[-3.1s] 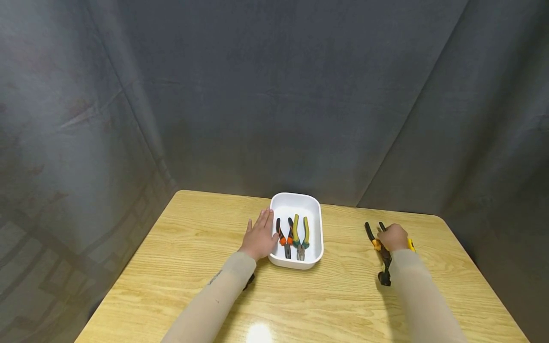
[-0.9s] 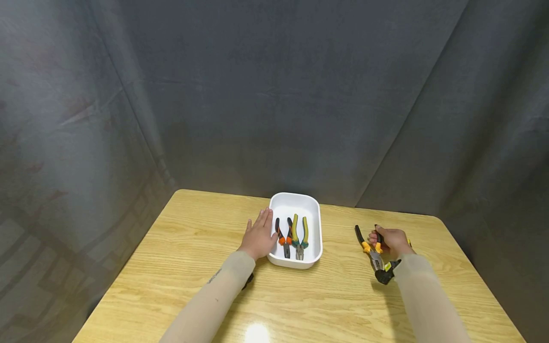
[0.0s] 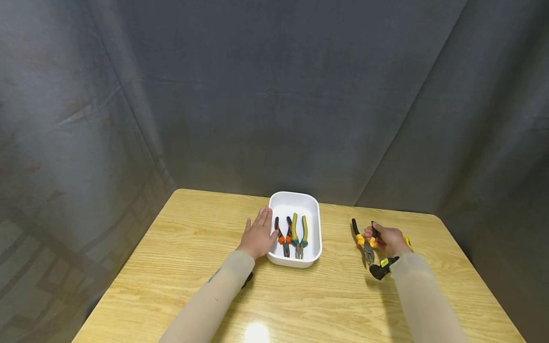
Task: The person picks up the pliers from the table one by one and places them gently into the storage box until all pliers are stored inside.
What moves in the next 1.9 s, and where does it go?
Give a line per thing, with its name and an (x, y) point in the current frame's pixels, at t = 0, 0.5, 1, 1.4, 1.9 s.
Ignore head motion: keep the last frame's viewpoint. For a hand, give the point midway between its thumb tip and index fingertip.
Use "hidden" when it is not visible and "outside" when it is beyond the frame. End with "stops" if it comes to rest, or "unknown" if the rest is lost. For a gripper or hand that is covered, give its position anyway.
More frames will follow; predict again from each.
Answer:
black pliers with yellow-orange collars: (365, 242) (361, 238) (356, 234) (351, 231) (345, 226)
right hand: (376, 228) (373, 225) (367, 222) (362, 219) (355, 215)

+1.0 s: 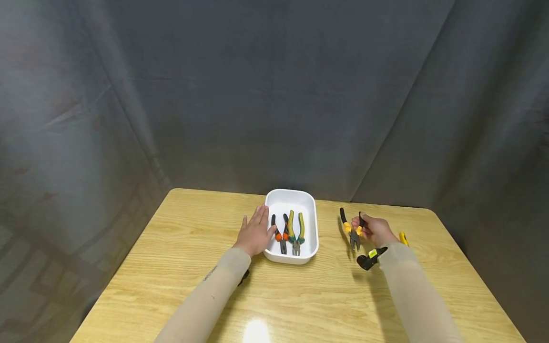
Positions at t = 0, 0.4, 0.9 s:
black pliers with yellow-orange collars: (353, 230) (347, 227) (341, 223)
right hand: (363, 218) (358, 215) (351, 212)

